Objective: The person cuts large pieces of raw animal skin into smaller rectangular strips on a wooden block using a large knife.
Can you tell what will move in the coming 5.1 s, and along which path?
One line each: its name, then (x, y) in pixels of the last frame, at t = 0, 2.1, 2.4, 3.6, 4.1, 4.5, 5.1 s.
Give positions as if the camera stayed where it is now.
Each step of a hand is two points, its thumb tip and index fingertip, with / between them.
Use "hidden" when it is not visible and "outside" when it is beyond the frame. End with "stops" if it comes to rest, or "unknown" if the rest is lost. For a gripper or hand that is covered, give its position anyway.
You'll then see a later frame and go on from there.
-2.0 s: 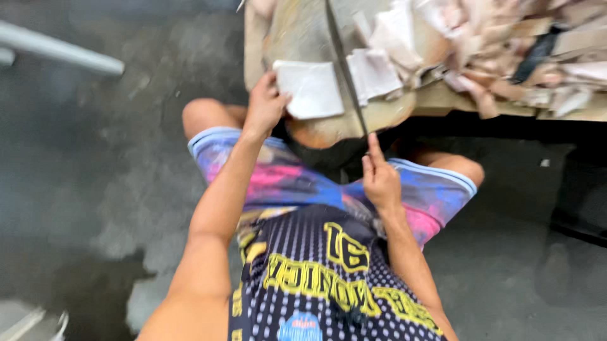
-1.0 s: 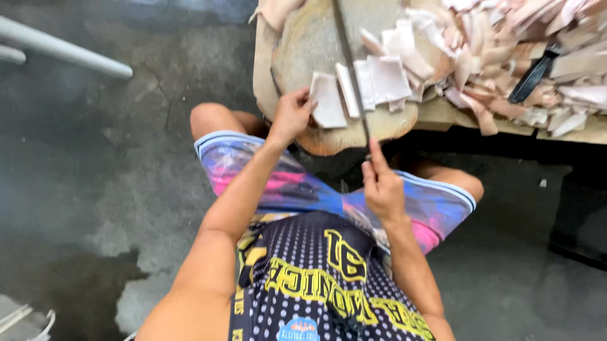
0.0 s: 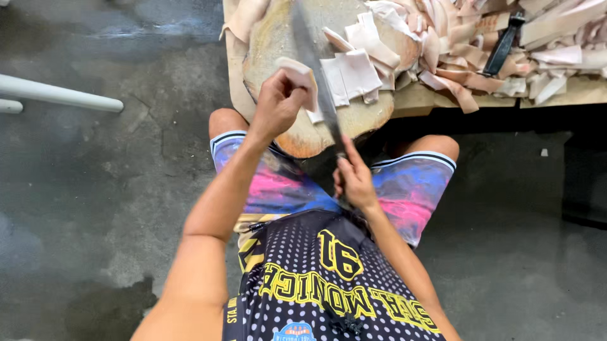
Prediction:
large knife: (321, 90) outside (443, 74) (384, 82) (371, 84) (379, 77) (402, 71)
small white rectangular skin piece: (298, 78) (358, 50) (349, 88) hidden hidden hidden hidden
right hand: (340, 163)/(345, 136) (593, 78)/outside (422, 159)/(437, 132) (393, 140)/(383, 126) (381, 143)/(368, 138) (389, 138)/(377, 133) (400, 138)/(398, 123)

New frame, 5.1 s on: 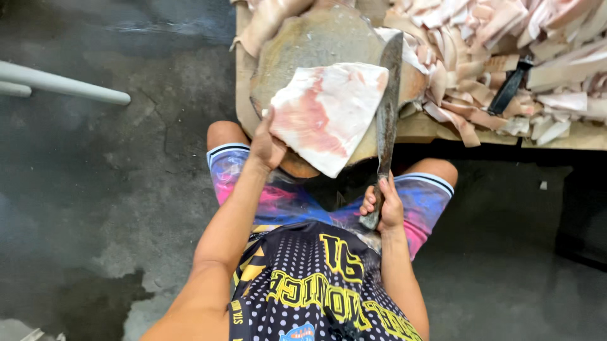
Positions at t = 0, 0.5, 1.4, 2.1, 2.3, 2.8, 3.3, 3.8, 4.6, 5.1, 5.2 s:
large knife: (387, 118) (373, 111) (393, 95) (361, 91) (341, 108) (482, 116) (347, 101) (349, 102) (312, 82) (319, 102) (320, 104)
skin slab with large pink patch: (327, 114) (295, 121) (305, 112) (301, 116) (299, 119) (308, 114) (292, 116) (303, 119) (302, 119) (291, 127) (291, 128)
left hand: (276, 114)/(288, 108) (261, 115)/(258, 98) (264, 94)/(265, 79) (264, 102)/(263, 84) (263, 99)/(262, 82) (280, 105)/(277, 86) (267, 104)/(262, 90) (281, 106)/(280, 92) (286, 115)/(283, 96) (282, 153)/(279, 138) (269, 145)/(267, 131)
right hand: (384, 181)/(383, 164) (371, 199)/(382, 174) (375, 188)/(387, 170) (356, 187)/(364, 168) (356, 177)/(361, 154) (379, 200)/(398, 182) (362, 171)/(368, 147) (343, 188)/(350, 168) (339, 162)/(342, 137) (336, 181)/(342, 157) (338, 182)/(343, 156)

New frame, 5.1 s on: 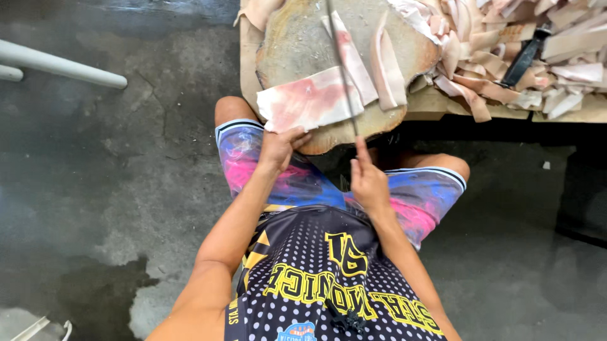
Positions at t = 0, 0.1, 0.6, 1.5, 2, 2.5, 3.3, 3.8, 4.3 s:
large knife: (343, 74) (344, 76) (364, 80) (348, 68) (327, 83) (446, 82) (373, 89) (382, 87) (447, 110)
skin slab with large pink patch: (309, 101) (310, 102) (315, 98) (297, 94) (312, 98) (314, 101) (322, 102) (345, 97) (370, 90)
left hand: (299, 128)/(296, 113) (286, 119)/(284, 104) (279, 110)/(268, 89) (282, 105)/(272, 86) (299, 108)/(290, 89) (299, 104)/(302, 103) (289, 108)/(292, 108) (331, 98)/(348, 74) (350, 100)/(383, 69)
right hand: (355, 159)/(363, 134) (356, 160)/(364, 133) (374, 170)/(385, 151) (365, 151)/(375, 124) (346, 171)/(352, 146) (383, 187)/(406, 171) (364, 183)/(370, 165) (381, 174)/(399, 147) (419, 177)/(429, 157)

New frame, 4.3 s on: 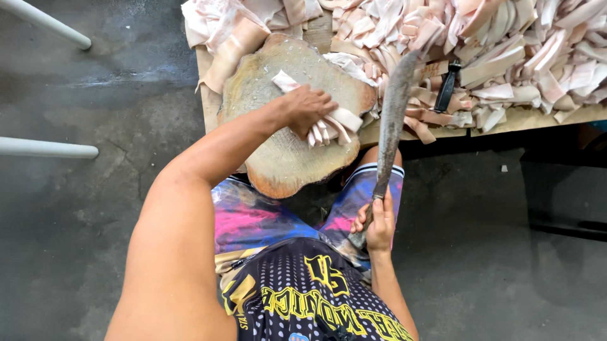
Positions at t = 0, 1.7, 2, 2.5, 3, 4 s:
large knife: (390, 137) (370, 117) (354, 117) (356, 117) (335, 119) (314, 131)
skin piece with pink spots: hidden hidden outside (293, 126) (291, 148) (284, 143)
right hand: (379, 201)/(385, 181) (376, 177)/(379, 158) (369, 165)/(366, 151) (371, 167)/(365, 152) (345, 194)/(352, 170) (333, 198)/(335, 175)

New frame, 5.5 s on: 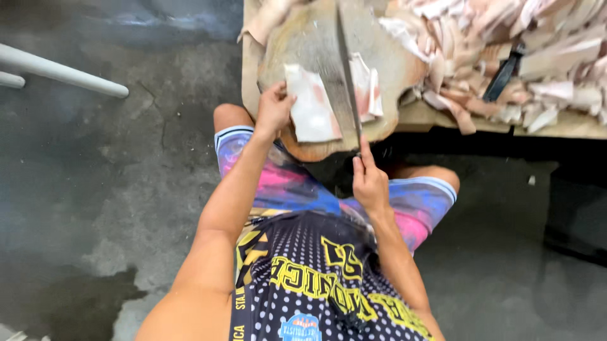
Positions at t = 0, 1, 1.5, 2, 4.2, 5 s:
large knife: (349, 81) (466, 92) (316, 98) (317, 95) (426, 104) (401, 93)
skin piece with pink spots: (311, 104) (315, 102) (308, 104) (291, 86) hidden hidden
left hand: (295, 94)/(294, 79) (291, 100)/(293, 96) (302, 103)/(299, 100) (294, 81)/(294, 90) outside outside
right hand: (359, 158)/(368, 133) (399, 192)/(431, 168) (336, 167)/(339, 144) (336, 171)/(339, 146) (412, 164)/(419, 142) (406, 150)/(398, 143)

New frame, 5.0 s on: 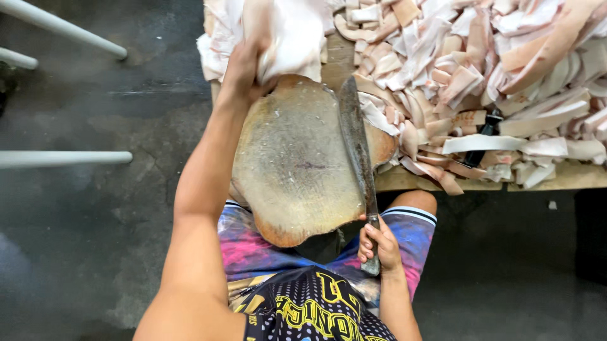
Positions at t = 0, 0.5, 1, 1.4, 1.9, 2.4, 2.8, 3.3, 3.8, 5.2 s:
large knife: (360, 166) (363, 177) (359, 184) (358, 186) (296, 178) (401, 201) (299, 168) (296, 182) (298, 178) (327, 167)
large white skin sheet: (289, 36) (287, 157) (281, 180) (298, 171) (299, 166) (296, 167) (297, 160) (291, 169) (294, 173) (265, 180)
left hand: (264, 49)/(272, 48) (285, 186)/(267, 156) (248, 182)/(263, 178) (287, 171)/(293, 160) (264, 155)/(260, 152) (257, 156)/(255, 153) (270, 139)/(259, 126) (279, 136)/(275, 124) (283, 147)/(281, 141) (229, 144)/(227, 138)
right hand: (369, 227)/(363, 217) (367, 234)/(359, 228) (366, 239)/(355, 230) (352, 256)/(362, 232) (317, 251)/(321, 227) (334, 290)/(338, 272) (319, 247)/(322, 223) (312, 254)/(315, 229) (314, 245)/(318, 219) (348, 236)/(354, 215)

